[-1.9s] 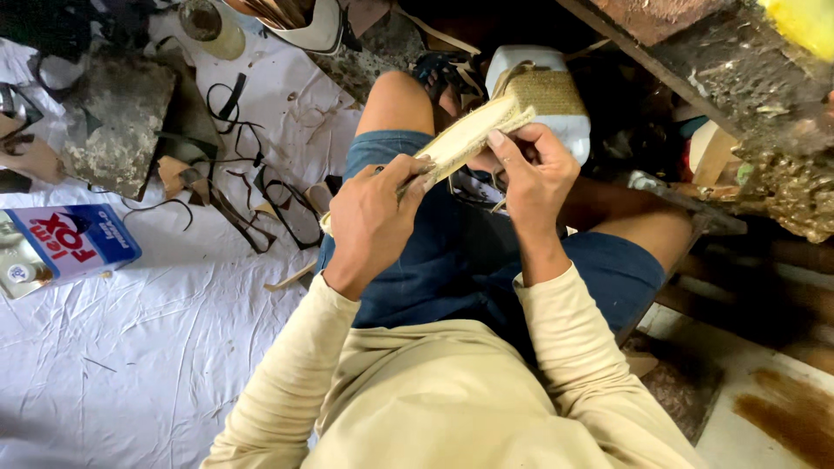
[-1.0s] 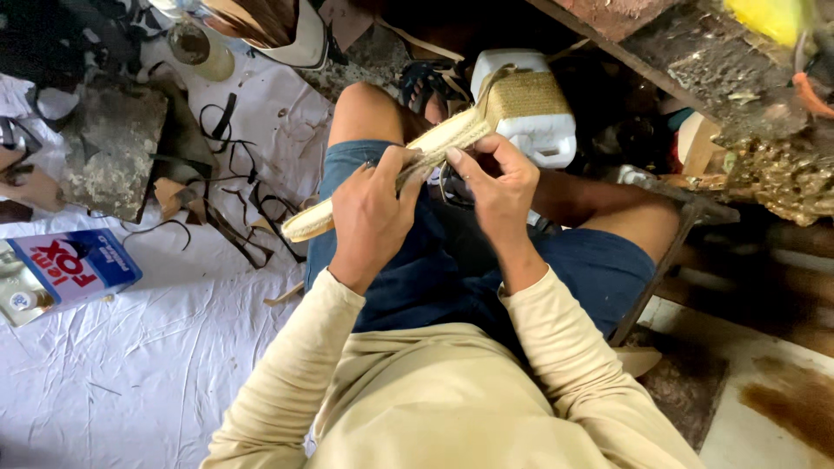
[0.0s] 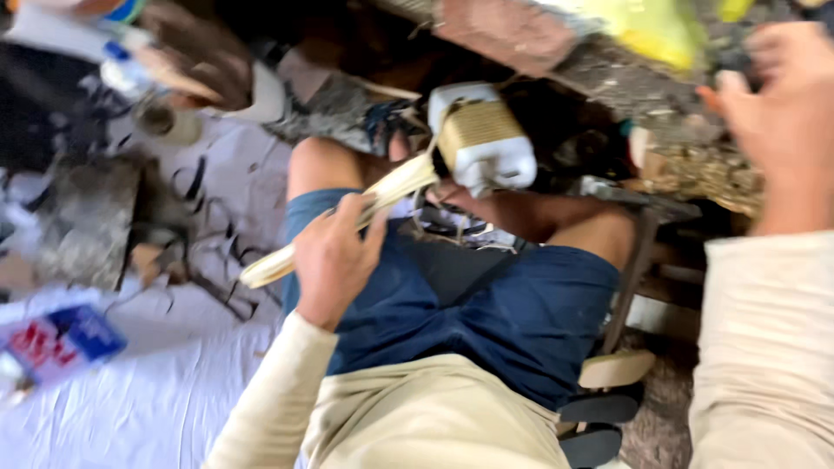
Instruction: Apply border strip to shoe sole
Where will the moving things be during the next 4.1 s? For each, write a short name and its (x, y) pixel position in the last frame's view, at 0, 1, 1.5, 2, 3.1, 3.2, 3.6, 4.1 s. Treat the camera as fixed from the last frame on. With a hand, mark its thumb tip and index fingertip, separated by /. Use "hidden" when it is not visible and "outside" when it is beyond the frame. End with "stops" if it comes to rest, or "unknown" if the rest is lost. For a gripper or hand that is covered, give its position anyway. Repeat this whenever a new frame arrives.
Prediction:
orange-handled scissors: (723, 89) (427, 265) (431, 267) (440, 278) (424, 263) (423, 264) (419, 258) (417, 254)
left hand: (384, 213)/(370, 205) (367, 216)/(353, 209) (375, 219)/(359, 214) stops
right hand: (726, 80)/(753, 47) (419, 279)/(423, 297) (426, 282)/(425, 289) (428, 300)/(433, 278) (417, 278)/(413, 280) (415, 275)/(413, 276) (410, 268)/(408, 274) (407, 268)/(416, 275)

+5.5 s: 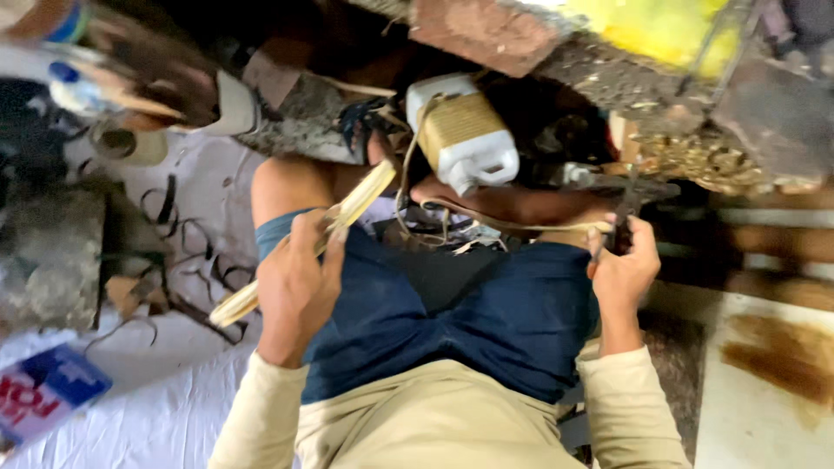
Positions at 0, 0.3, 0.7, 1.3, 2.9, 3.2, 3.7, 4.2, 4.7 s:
cream shoe sole: (310, 241) (304, 243) (315, 234) (323, 230) (402, 179) (401, 176) stops
braided jute border strip: (502, 224) (566, 253) (556, 246) stops
orange-handled scissors: (623, 221) (723, 360) (688, 318) (722, 51) (719, 59) stops
thin glue stick: hidden hidden outside outside hidden hidden (449, 182) (455, 182) (451, 188)
left hand: (343, 234)/(330, 220) (330, 228)/(316, 221) (338, 224)/(324, 213) (336, 223)/(326, 213) (426, 173)/(422, 156) (426, 165)/(420, 150) (433, 162)/(424, 148) stops
right hand: (587, 232)/(607, 218) (676, 357)/(690, 354) (675, 329)/(694, 332) (788, 41)/(793, 33) outside (667, 81)/(679, 53) (463, 208)/(461, 194) (471, 203)/(468, 190) (469, 215)/(464, 201)

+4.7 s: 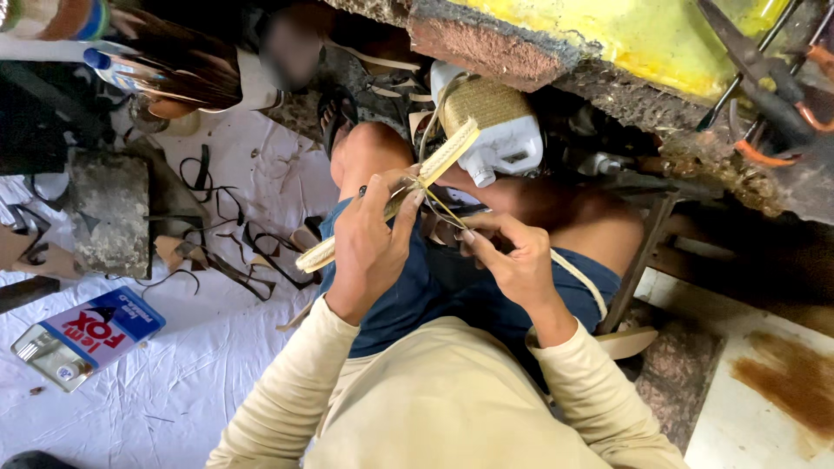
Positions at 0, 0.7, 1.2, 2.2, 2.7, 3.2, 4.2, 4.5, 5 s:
cream shoe sole: (394, 198) (392, 200) (380, 161) (348, 226) (347, 243) (346, 246) (344, 250) (352, 250) (367, 253)
thin glue stick: (446, 208) (608, 59) hidden hidden hidden hidden hidden hidden hidden
left hand: (425, 191)/(415, 177) (429, 211)/(402, 181) (401, 218)/(330, 144) (339, 215)/(338, 194) (349, 244)/(333, 220) (345, 244)/(330, 226) (343, 244)/(331, 230) (345, 242)/(333, 227) (357, 249)/(334, 226)
right hand: (464, 234)/(459, 221) (591, 106)/(609, 90) (393, 220)/(397, 172) (361, 238)/(368, 224) (368, 247)/(370, 255) (365, 248)/(360, 254) (361, 247)/(357, 258) (362, 254)/(363, 249) (372, 243)/(378, 230)

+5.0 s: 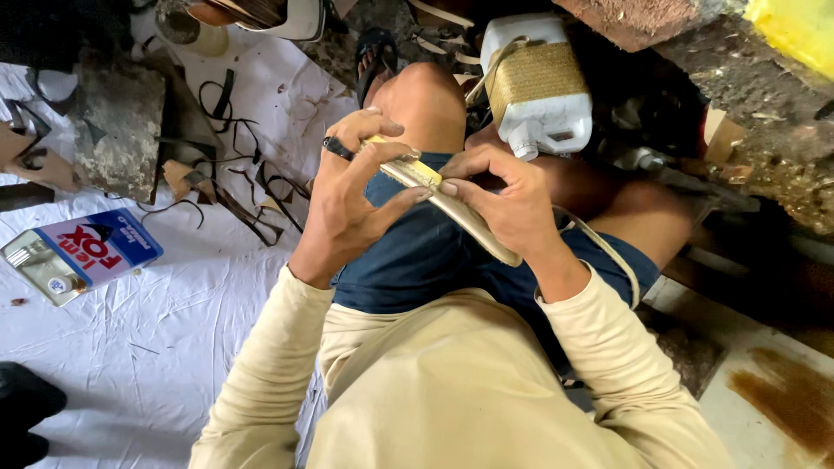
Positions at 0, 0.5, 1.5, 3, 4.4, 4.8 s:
cream shoe sole: (437, 193) (440, 197) (455, 176) (459, 131) (453, 142) (454, 142)
thin glue stick: hidden hidden hidden (611, 130) (479, 157) (478, 157)
left hand: (429, 186)/(412, 155) (430, 189)/(416, 157) (418, 162)/(399, 134) (426, 149)/(433, 127) (424, 156)/(437, 140) (423, 157)/(435, 144)
right hand: (440, 184)/(448, 171) (445, 198)/(452, 176) outside (680, 131)/(690, 127) (514, 161)/(513, 159) (507, 163)/(506, 160)

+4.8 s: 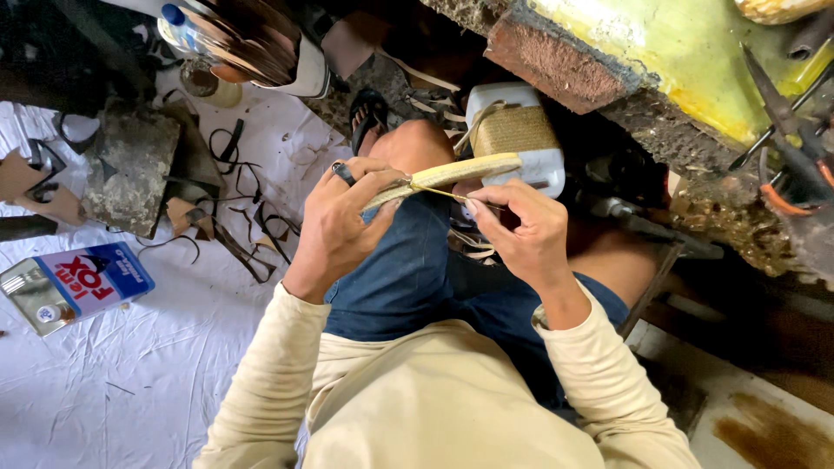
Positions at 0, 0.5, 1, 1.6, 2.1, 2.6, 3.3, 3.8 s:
cream shoe sole: (424, 180) (422, 179) (420, 178) (421, 185) (413, 198) (404, 201) (404, 200) (412, 190)
thin glue stick: (444, 193) (440, 198) (562, 237) hidden hidden hidden hidden hidden
left hand: (397, 191)/(407, 180) (398, 193)/(408, 183) (391, 192)/(397, 163) (386, 202)/(338, 142) (393, 213)/(359, 151) (390, 210)/(361, 150) (386, 209)/(358, 148) (393, 198)/(347, 122)
right hand: (469, 199)/(467, 196) (469, 203)/(465, 205) (591, 259)/(594, 255) (696, 36)/(709, 28) (426, 198)/(428, 187) (420, 197)/(422, 194) (415, 193)/(418, 197) (457, 202)/(482, 167)

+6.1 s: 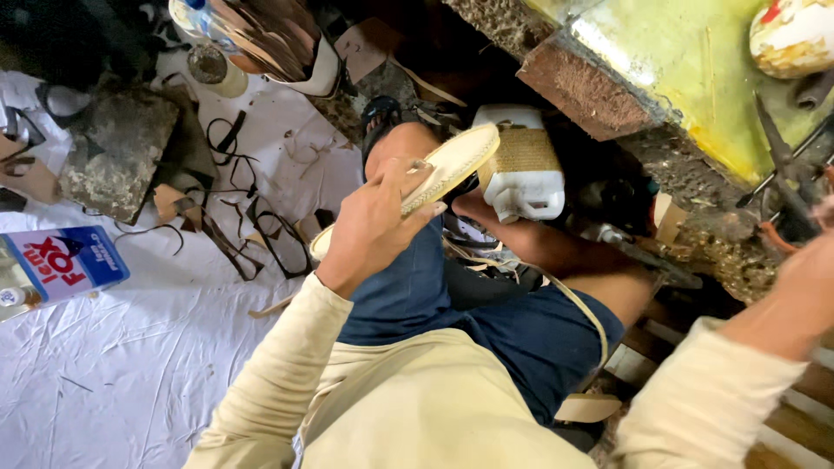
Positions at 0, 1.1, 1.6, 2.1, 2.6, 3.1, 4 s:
cream shoe sole: (410, 189) (420, 196) (422, 198) (422, 197) stops
yellow lighter: hidden (467, 205) (471, 201) (494, 203) (479, 204) (500, 197) (493, 172)
left hand: (438, 207)/(425, 169) (448, 217)/(445, 181) (448, 215)/(444, 184) (449, 214)/(447, 183) (453, 218)/(453, 178) stops
right hand: outside (476, 204)/(469, 215) (479, 201)/(472, 203) (503, 195)/(486, 207) (489, 195)/(480, 208) (504, 192)/(495, 203) (494, 173)/(489, 184)

